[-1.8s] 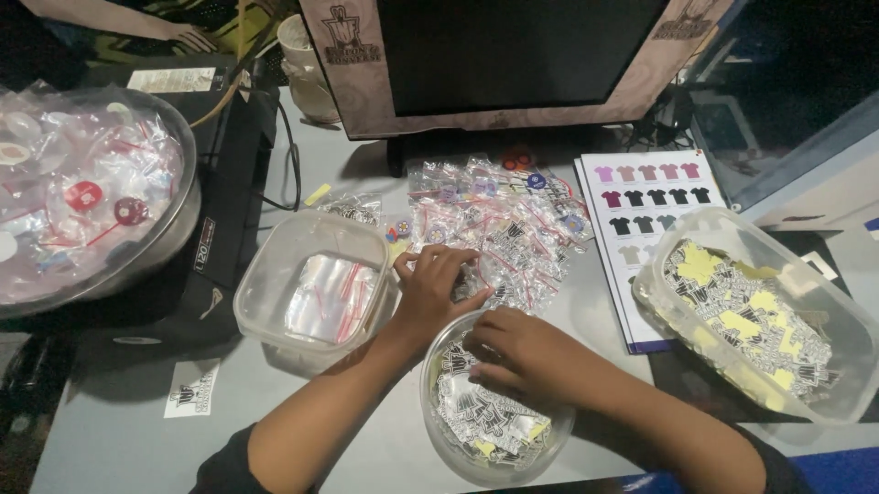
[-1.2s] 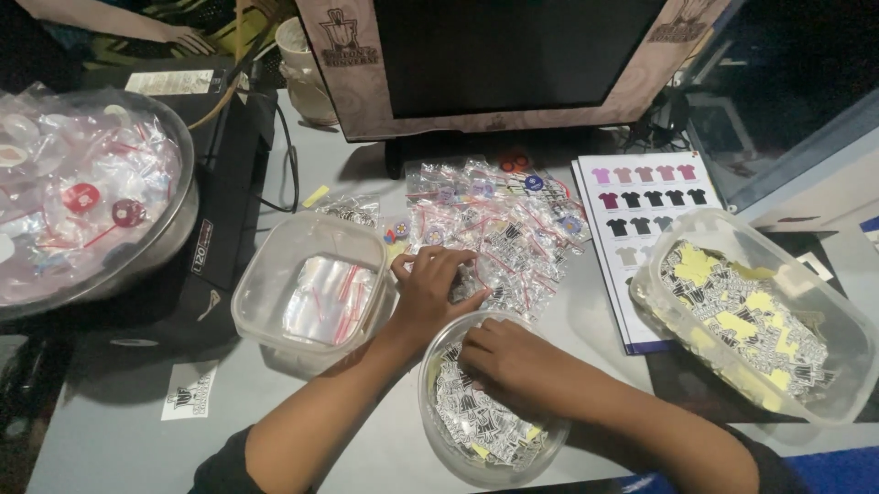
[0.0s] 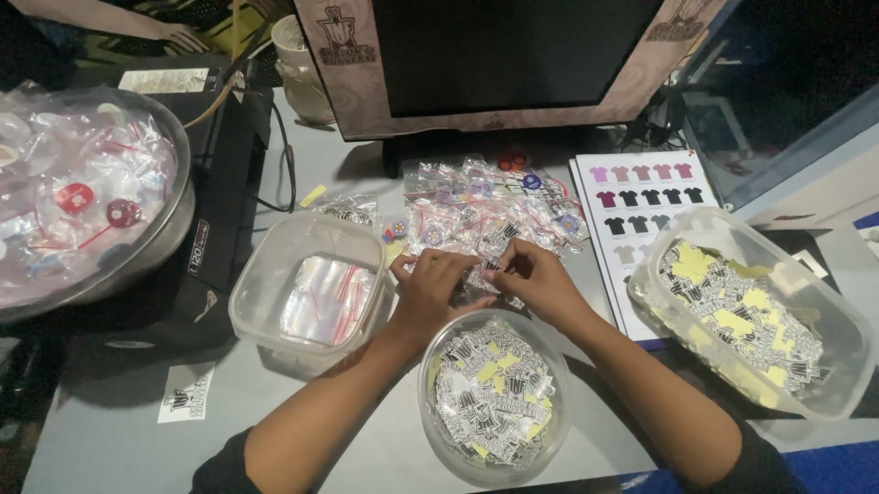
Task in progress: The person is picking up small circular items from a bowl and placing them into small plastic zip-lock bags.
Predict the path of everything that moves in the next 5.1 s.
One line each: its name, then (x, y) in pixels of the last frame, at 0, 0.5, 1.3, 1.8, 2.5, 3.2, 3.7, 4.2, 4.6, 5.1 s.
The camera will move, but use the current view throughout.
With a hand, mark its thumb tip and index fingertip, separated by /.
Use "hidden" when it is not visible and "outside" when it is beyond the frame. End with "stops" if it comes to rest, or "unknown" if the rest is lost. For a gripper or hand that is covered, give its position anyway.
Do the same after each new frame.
black-and-white printed sticker: (493, 265) (491, 262) (491, 267) (488, 267) (498, 263) (497, 268) (494, 270) (495, 273) (471, 274) (466, 277)
left hand: (490, 301)/(478, 260) (494, 300)/(482, 257) (491, 298)/(481, 259) (489, 297)/(475, 263) (471, 279)/(467, 256) (480, 285)/(473, 266) (477, 279)/(473, 271) (477, 289)/(464, 264) (485, 294)/(466, 255) (477, 288)/(469, 256)
right hand: (488, 280)/(498, 273) (480, 281)/(484, 279) (483, 288)/(479, 285) (476, 286)/(478, 285) (490, 277)/(487, 274) (494, 285)/(495, 276) (501, 285)/(492, 273) (494, 288)/(490, 279) stops

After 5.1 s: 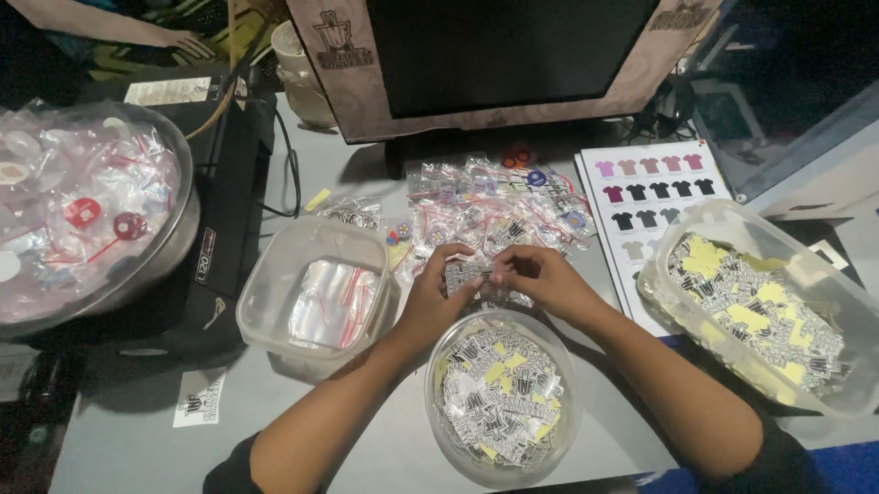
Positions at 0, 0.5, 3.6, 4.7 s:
left hand: (481, 288)/(473, 256) (487, 284)/(485, 255) outside (505, 298)/(501, 242)
right hand: (492, 283)/(489, 275) (492, 286)/(491, 278) (312, 296)/(309, 291) (500, 280)/(502, 280)

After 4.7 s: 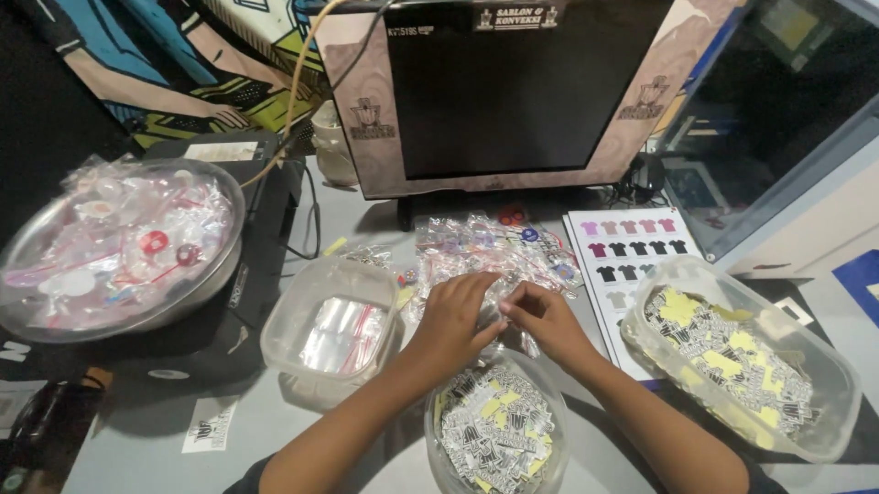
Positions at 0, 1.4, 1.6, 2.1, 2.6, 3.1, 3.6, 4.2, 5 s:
small clear zip-lock bag: (497, 302) (491, 310) (492, 313) (487, 303) (482, 303) (474, 306) (475, 307) (481, 307) (488, 306)
left hand: (501, 326)/(498, 277) (491, 297)/(487, 303) (490, 303)/(487, 302) (500, 320)/(491, 281) (494, 312)/(483, 285) (496, 315)/(484, 285) stops
right hand: (497, 311)/(499, 312) (495, 308)/(497, 300) (501, 309)/(497, 312) (500, 304)/(497, 306) (504, 300)/(497, 299) (475, 401)/(485, 380) (483, 380)/(484, 380) (509, 297)/(520, 292) (508, 298)/(502, 303)

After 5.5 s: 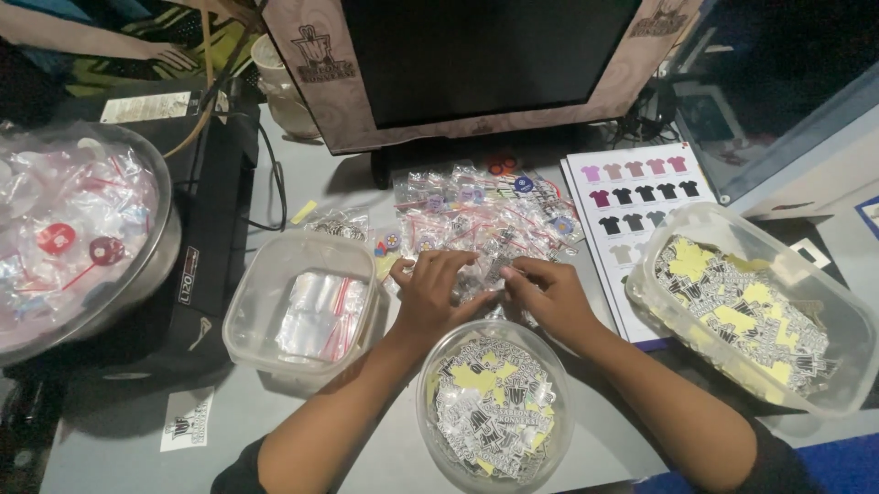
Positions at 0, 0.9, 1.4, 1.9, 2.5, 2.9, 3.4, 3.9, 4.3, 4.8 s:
black-and-white printed sticker: (494, 270) (505, 280) (504, 278) (505, 264) (500, 270) (499, 272) (504, 270) (501, 269) (512, 275) (514, 273)
left hand: (490, 293)/(474, 254) (491, 296)/(478, 259) (493, 297)/(481, 264) (489, 294)/(473, 259) (492, 294)/(479, 261) (493, 295)/(482, 263) (491, 295)/(482, 261) (489, 293)/(478, 257) (495, 298)/(487, 266) (495, 298)/(489, 266)
right hand: (501, 273)/(498, 283) (487, 294)/(491, 274) (487, 289)/(487, 273) (519, 262)/(505, 241) (495, 283)/(496, 276) (492, 284)/(493, 276) (502, 295)/(490, 258) (501, 281)/(498, 278) (506, 287)/(507, 287) (505, 291)/(504, 288)

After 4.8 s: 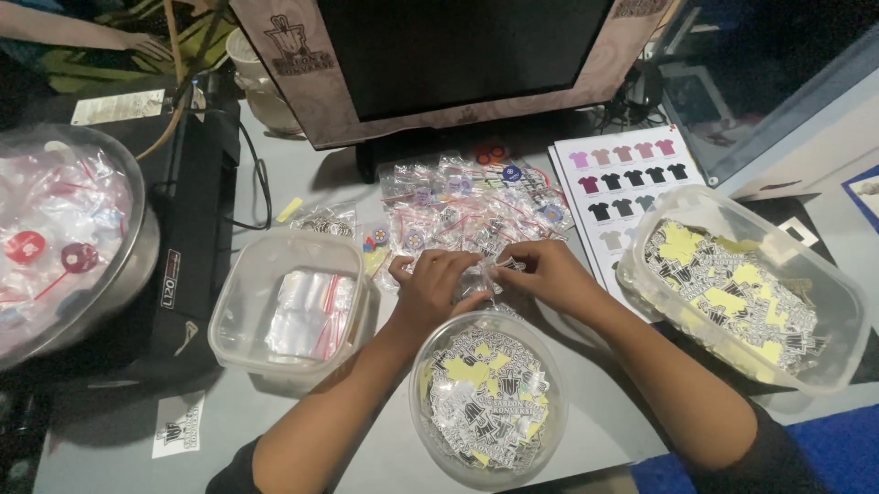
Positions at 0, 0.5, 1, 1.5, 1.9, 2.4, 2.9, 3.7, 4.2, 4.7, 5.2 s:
small clear zip-lock bag: (474, 280) (477, 282) (472, 282) (473, 285) (474, 283) (466, 272) (461, 264) (461, 257) (467, 264) (468, 259) (461, 258)
black-and-white printed sticker: (503, 263) (503, 262) (498, 263) (498, 272) (500, 270) (494, 261) (497, 259) (498, 256) (495, 255) (489, 257) (477, 254)
left hand: (485, 289)/(478, 257) (489, 297)/(481, 259) (488, 295)/(480, 258) (475, 281)/(474, 266) (475, 281)/(475, 264) (482, 285)/(464, 249) (481, 282)/(452, 228) (486, 285)/(453, 231) (481, 279)/(453, 231) (488, 289)/(458, 242) (485, 283)/(460, 238)
right hand: (494, 282)/(493, 279) (491, 281)/(488, 275) (487, 279)/(482, 269) (480, 287)/(480, 277) (485, 280)/(481, 270) (486, 266)/(479, 255) (486, 266)/(490, 257) (484, 265)/(488, 256) (482, 275)/(478, 267) (474, 281)/(482, 280) (475, 272)/(481, 267)

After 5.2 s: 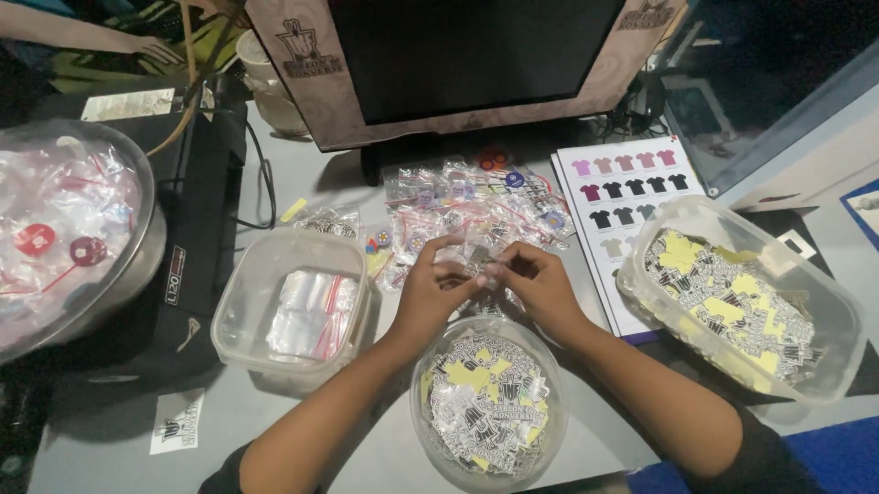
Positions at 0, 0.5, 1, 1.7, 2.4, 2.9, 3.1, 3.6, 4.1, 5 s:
small clear zip-lock bag: (464, 261) (467, 261) (471, 263) (473, 266) (474, 282) (454, 264) (458, 270) (459, 269) (458, 271) (468, 269)
left hand: (488, 286)/(464, 241) (492, 284)/(469, 245) (470, 274)/(466, 273) (481, 278)/(450, 219) (486, 302)/(487, 264) (472, 274)/(457, 242) (478, 281)/(465, 247) (478, 279)/(466, 246) (473, 281)/(462, 245) (477, 288)/(465, 246)
right hand: (479, 275)/(485, 270) (487, 269)/(489, 266) (495, 271)/(488, 263) (501, 265)/(492, 251) (488, 273)/(481, 275) (471, 387)/(472, 371) (460, 373)/(469, 371) (465, 386)/(459, 374) (463, 390)/(459, 373) (501, 258)/(510, 229)

